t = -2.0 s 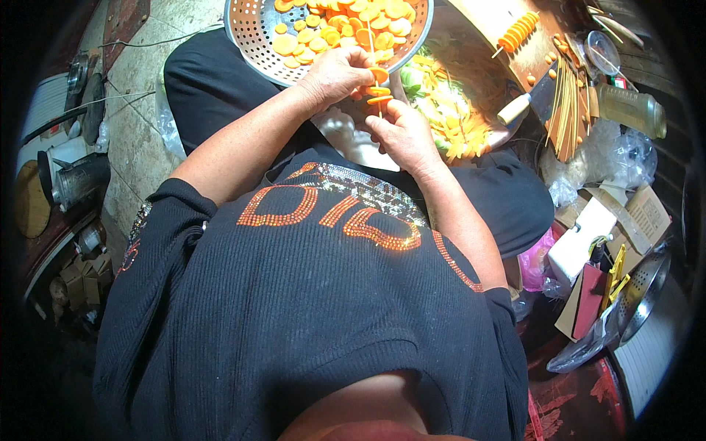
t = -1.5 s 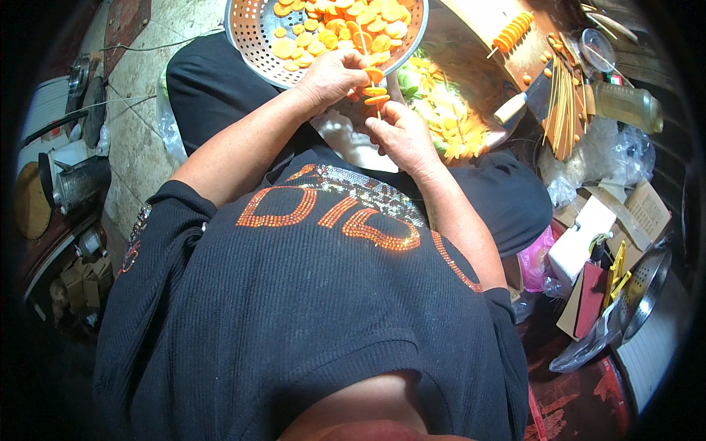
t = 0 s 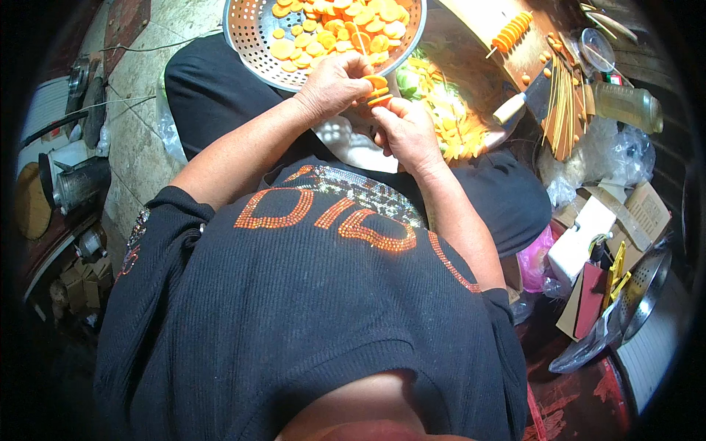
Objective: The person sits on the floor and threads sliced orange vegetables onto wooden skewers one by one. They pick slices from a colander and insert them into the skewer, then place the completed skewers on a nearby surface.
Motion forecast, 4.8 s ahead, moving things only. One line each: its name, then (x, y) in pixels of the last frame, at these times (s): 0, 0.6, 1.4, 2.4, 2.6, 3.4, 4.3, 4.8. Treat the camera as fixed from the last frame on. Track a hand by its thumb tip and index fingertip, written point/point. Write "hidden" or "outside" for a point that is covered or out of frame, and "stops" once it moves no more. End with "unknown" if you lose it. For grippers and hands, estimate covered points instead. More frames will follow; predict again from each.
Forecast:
carrot slice: hidden hidden hidden (333, 53) (343, 54) (360, 55) stops
left hand: (371, 87)/(370, 80) (334, 39)/(340, 30) (318, 44)/(320, 39) (330, 66)/(335, 55) (340, 61)/(348, 50) (342, 77)/(353, 68) (345, 76)/(349, 70) (347, 71)/(346, 68)
right hand: (376, 110)/(374, 124) (376, 107)/(370, 113) (383, 104)/(380, 110) (379, 109)/(375, 111) (378, 110)/(374, 112) (369, 117)/(372, 121) (362, 123)/(370, 121) (364, 123)/(373, 124)

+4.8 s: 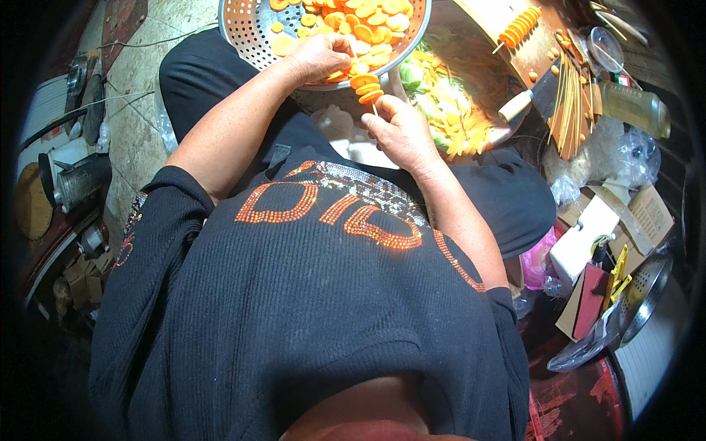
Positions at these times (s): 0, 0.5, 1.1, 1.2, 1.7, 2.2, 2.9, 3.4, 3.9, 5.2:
wooden skewer with carrot slices: (366, 85) (368, 86) (366, 86) (366, 86) (363, 86) (363, 86) (366, 86) (379, 77) (365, 86) (377, 87)
carrot slice: (364, 82) (365, 82) (364, 81) (363, 82) (361, 81) (361, 83) (364, 83) (378, 73) (364, 85) (376, 82)
carrot slice: (359, 49) (359, 48) (360, 48) (359, 48) (359, 48) (359, 50) (350, 43) (357, 27) (331, 25) (374, 71)
left hand: (348, 64)/(347, 62) (350, 65)/(348, 61) (351, 65)/(348, 61) (351, 65)/(349, 61) (351, 64)/(349, 60) (351, 63)/(350, 61) (346, 56)/(348, 50) (356, 33)/(352, 28) (324, 11)/(328, 12) (368, 71)/(369, 66)
right hand: (365, 119)/(374, 120) (366, 120)/(375, 120) (364, 120)/(373, 120) (364, 121)/(372, 118) (361, 121)/(369, 114) (360, 121)/(368, 114) (368, 120)/(374, 119) (379, 111)/(378, 115) (374, 115)/(371, 124) (381, 109)/(371, 117)

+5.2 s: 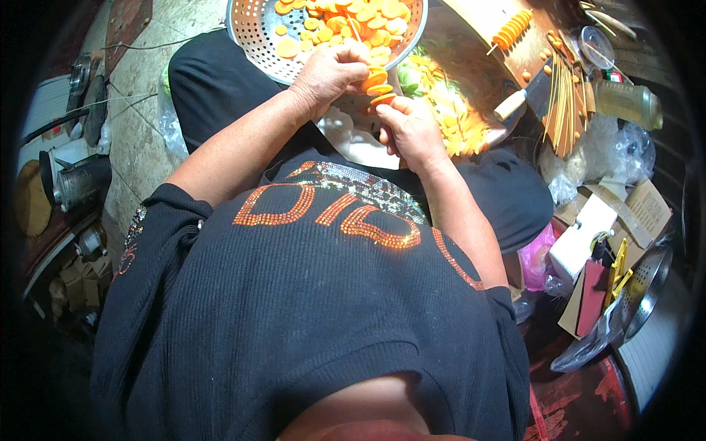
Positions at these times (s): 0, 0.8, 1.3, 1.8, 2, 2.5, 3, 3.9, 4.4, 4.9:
wooden skewer with carrot slices: (377, 86) (395, 75) (391, 77) (372, 83) (369, 83) (363, 86) (362, 87) (361, 99) (368, 101) (369, 93)
carrot slice: (376, 80) (394, 71) (390, 74) (372, 83) (369, 83) (363, 86) (362, 87) (362, 104) (369, 106) (369, 96)
carrot slice: (374, 72) (393, 62) (389, 65) (370, 74) (368, 74) (361, 77) (360, 78) (360, 94) (367, 97) (366, 86)
left hand: (368, 71)/(369, 66) (374, 41)/(373, 30) (357, 46)/(361, 35) (338, 26)/(337, 20) (332, 24)/(333, 20) (330, 21)/(332, 21) (330, 21)/(330, 20) (345, 31)/(343, 29) (348, 38)/(346, 34) (339, 31)/(335, 29)
right hand: (381, 106)/(372, 114) (393, 98)/(384, 101) (387, 102)/(382, 107) (374, 112)/(367, 116) (374, 116)/(366, 118) (369, 116)/(363, 119) (367, 118)/(363, 120) (362, 136)/(362, 141) (367, 138)/(364, 142) (371, 127)/(368, 134)

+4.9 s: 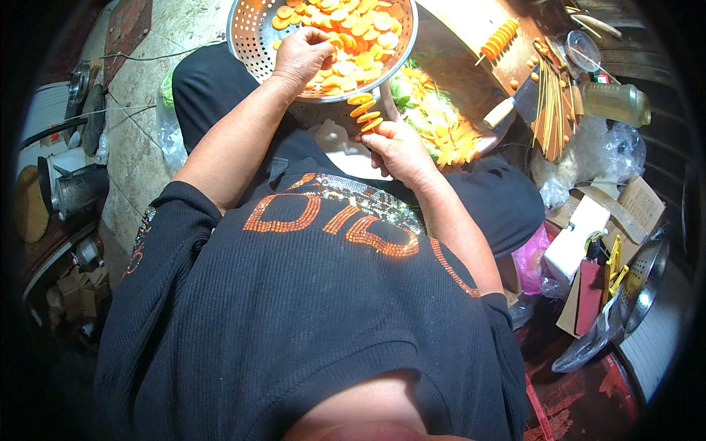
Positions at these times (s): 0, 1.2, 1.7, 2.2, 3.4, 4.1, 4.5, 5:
wooden skewer with carrot slices: (363, 106) (348, 122) (351, 127) (358, 123) (405, 103) (396, 104) stops
carrot slice: (363, 108) (350, 126) (354, 131) (359, 127) hidden hidden hidden hidden
carrot slice: (360, 99) (346, 118) (349, 122) (356, 116) hidden hidden hidden hidden
carrot slice: (334, 44) (320, 52) (325, 56) (351, 91) (407, 86) (396, 89) stops
left hand: (334, 46)/(330, 44) (315, 54)/(312, 48) (324, 58)/(321, 54) (347, 94)/(346, 88) (375, 80)/(368, 73) (377, 83)/(369, 74) (373, 85)/(367, 74) (357, 84)/(358, 78)
right hand: (365, 138)/(363, 145) (353, 157)/(350, 160) (354, 161)/(351, 165) (356, 156)/(350, 158) (392, 133)/(384, 133) (384, 135)/(379, 134) stops

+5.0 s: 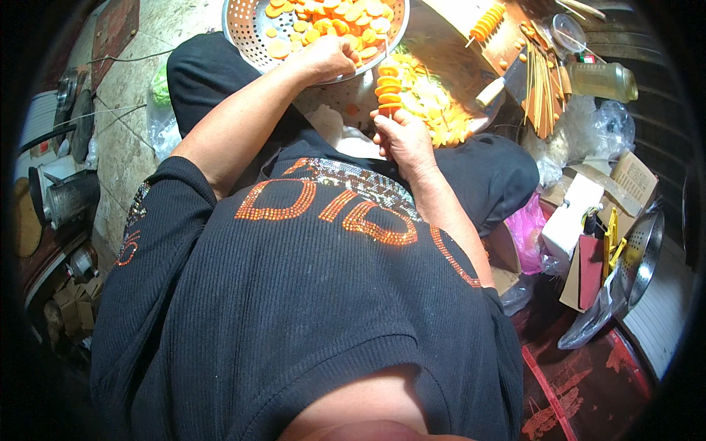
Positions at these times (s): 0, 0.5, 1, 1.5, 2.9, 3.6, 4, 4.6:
wooden skewer with carrot slices: (388, 84) (383, 85) (381, 84) (382, 85) (378, 85) stops
left hand: (350, 69)/(351, 63) (331, 55)/(334, 49) (320, 54)/(326, 47) (316, 50)/(319, 43) (327, 49)/(326, 44) (331, 53)/(331, 48) (333, 56)/(334, 50) (331, 58)/(333, 54)
right hand: (377, 115)/(373, 114) (373, 116)/(369, 115) (373, 117)/(369, 115) (371, 118)/(369, 117) (366, 121)/(365, 123) stops

